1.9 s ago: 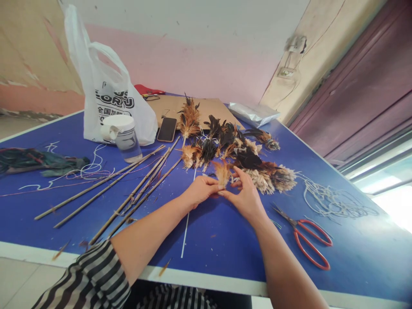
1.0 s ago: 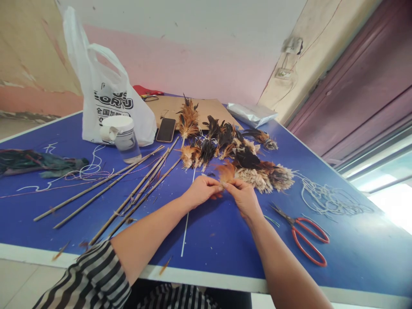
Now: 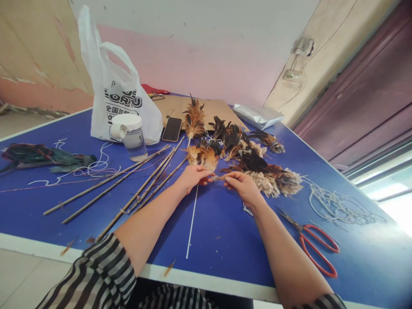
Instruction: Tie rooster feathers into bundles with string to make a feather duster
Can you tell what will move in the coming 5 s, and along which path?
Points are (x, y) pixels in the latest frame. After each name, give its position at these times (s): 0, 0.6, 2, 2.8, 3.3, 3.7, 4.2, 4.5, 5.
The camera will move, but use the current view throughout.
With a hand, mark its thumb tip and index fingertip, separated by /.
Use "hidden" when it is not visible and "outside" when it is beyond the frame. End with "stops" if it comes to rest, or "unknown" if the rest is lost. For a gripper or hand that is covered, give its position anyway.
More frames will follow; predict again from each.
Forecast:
bunch of orange-brown rooster feathers: (209, 160) (221, 170) (223, 172) (217, 167) (216, 166) (216, 166) (221, 169) stops
left hand: (214, 172)/(214, 173) (223, 182)/(222, 184) (227, 186)/(225, 188) (224, 180)/(223, 181) stops
right hand: (226, 178)/(223, 178) (232, 177)/(229, 178) (224, 180)/(226, 184) (227, 183)/(230, 169) (237, 186)/(239, 190) (236, 177)/(239, 184) (226, 182)/(229, 188) (223, 183)/(227, 184) (227, 180)/(226, 181)

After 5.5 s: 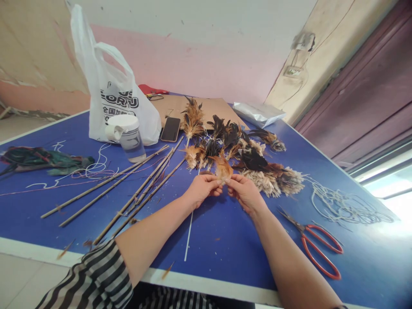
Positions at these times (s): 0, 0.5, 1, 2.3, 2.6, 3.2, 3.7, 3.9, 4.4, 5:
bunch of orange-brown rooster feathers: (223, 170) (222, 173) (227, 178) (222, 169) (224, 170) (165, 130) (197, 151) (215, 169) (222, 176) (215, 160)
single brown feather with pale base: hidden hidden (182, 180) (182, 180) (182, 180) (174, 180) (203, 183) (216, 191) (223, 187) hidden
left hand: (224, 183)/(223, 184) (223, 183)/(225, 184) (224, 190)/(227, 191) (221, 182)/(225, 181) (223, 185)/(226, 184) (173, 145)/(173, 143) (199, 164)/(201, 165) (214, 183)/(213, 185) (219, 189)/(217, 192) (219, 176)/(221, 175)
right hand: (226, 179)/(227, 180) (225, 180)/(225, 182) (228, 186)/(228, 187) (233, 175)/(234, 177) (228, 179)/(230, 181) (190, 184)/(183, 177) (213, 189)/(214, 191) (224, 195)/(225, 197) (227, 188)/(230, 192) (238, 174)/(238, 172)

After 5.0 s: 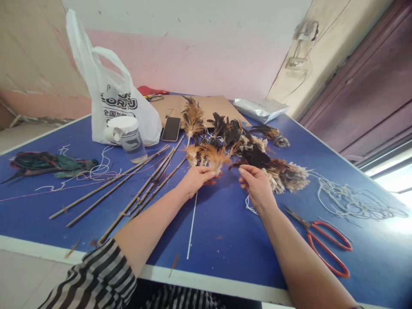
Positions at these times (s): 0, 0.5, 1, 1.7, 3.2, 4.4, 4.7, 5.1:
bunch of orange-brown rooster feathers: (216, 158) (221, 160) (219, 166) (219, 168) (208, 159) (214, 163) (214, 166) (214, 162)
left hand: (219, 174)/(221, 173) (224, 176)/(229, 176) (225, 179)/(228, 181) (227, 181)/(225, 183) (216, 171)/(215, 173) (219, 176)/(220, 177) (221, 179)/(224, 178) (222, 175)/(222, 176)
right hand: (239, 171)/(240, 169) (223, 180)/(219, 181) (223, 182)/(223, 186) (224, 184)/(228, 188) (255, 169)/(253, 168) (252, 165)/(250, 164) (233, 173)/(234, 173) (225, 176)/(224, 179)

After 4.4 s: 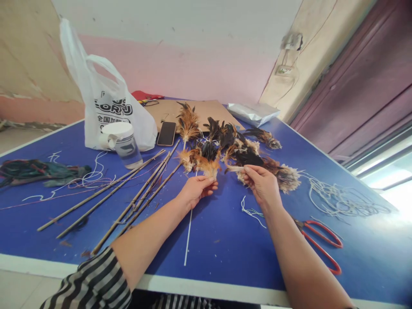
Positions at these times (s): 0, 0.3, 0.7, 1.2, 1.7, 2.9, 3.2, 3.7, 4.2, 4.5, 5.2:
bunch of orange-brown rooster feathers: (209, 167) (209, 170) (209, 166) (211, 166) (211, 167) (210, 170) (210, 168) (216, 168) (223, 171) (223, 171) (217, 168)
left hand: (215, 180)/(216, 181) (217, 182)/(219, 181) (217, 179)/(218, 180) (218, 180)/(217, 181) (216, 180)/(216, 184) (219, 181)/(220, 181) (218, 179)/(218, 180) (217, 180)/(219, 182) (223, 186)/(224, 191) (225, 186)/(224, 192) (221, 183)/(221, 187)
right hand: (246, 168)/(245, 167) (228, 176)/(229, 176) (220, 180)/(219, 183) (217, 185)/(215, 184) (251, 177)/(248, 177) (230, 176)/(231, 176) (220, 180)/(220, 183) (218, 185)/(218, 183) (223, 182)/(222, 186) (222, 182)/(222, 187) (264, 211)/(262, 213)

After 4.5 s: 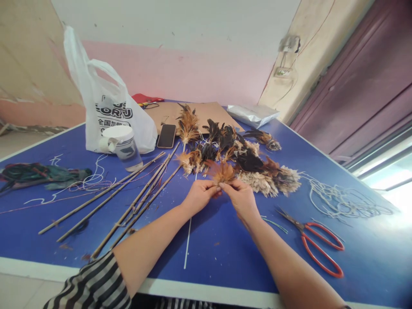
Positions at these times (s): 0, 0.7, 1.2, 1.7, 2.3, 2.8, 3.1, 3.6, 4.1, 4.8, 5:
bunch of orange-brown rooster feathers: (223, 173) (217, 170) (217, 170) (218, 172) (218, 173) (222, 176) (230, 185) (223, 184) (225, 183) (228, 213) (240, 215)
short white string: (251, 215) (251, 215) (251, 215) (251, 215) (251, 215) (249, 215) (233, 228) stops
left hand: (224, 188)/(224, 194) (221, 185)/(220, 189) (222, 185)/(220, 189) (224, 187)/(225, 189) (223, 187)/(224, 189) (227, 191)/(230, 193) (233, 203)/(237, 204) (224, 198)/(227, 198) (227, 196)/(225, 201) (235, 219)/(223, 224) (237, 220)/(229, 226)
right hand: (222, 184)/(222, 189) (264, 213)/(262, 215) (269, 216)/(265, 215) (267, 202)/(262, 202) (251, 206)/(250, 210) (262, 224)/(260, 229) (247, 210)/(244, 210) (244, 194)/(239, 192) (242, 196)/(239, 198) (227, 205)/(224, 207) (231, 198)/(232, 203)

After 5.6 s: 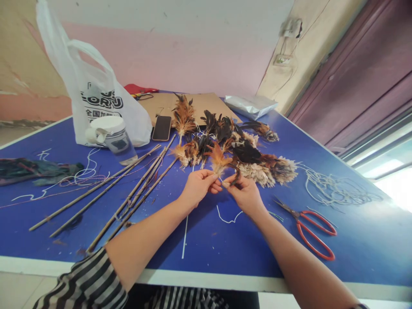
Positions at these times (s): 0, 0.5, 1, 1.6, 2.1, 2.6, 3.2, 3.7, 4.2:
bunch of orange-brown rooster feathers: (220, 160) (227, 173) (246, 184) (225, 167) (222, 173) (219, 182) (217, 182) stops
left hand: (219, 176)/(219, 180) (218, 187)/(218, 196) (233, 192)/(233, 197) (221, 179)/(222, 181) (221, 183)/(221, 185) (220, 196)/(218, 197) (221, 187)/(218, 192) (223, 194)/(220, 196) (224, 198)/(220, 198)
right hand: (224, 183)/(225, 185) (224, 191)/(221, 193) (237, 186)/(237, 190) (222, 182)/(223, 187) (224, 187)/(220, 189) (224, 193)/(219, 196) (222, 196)/(220, 202) (223, 197)/(222, 202) (224, 189)/(222, 192)

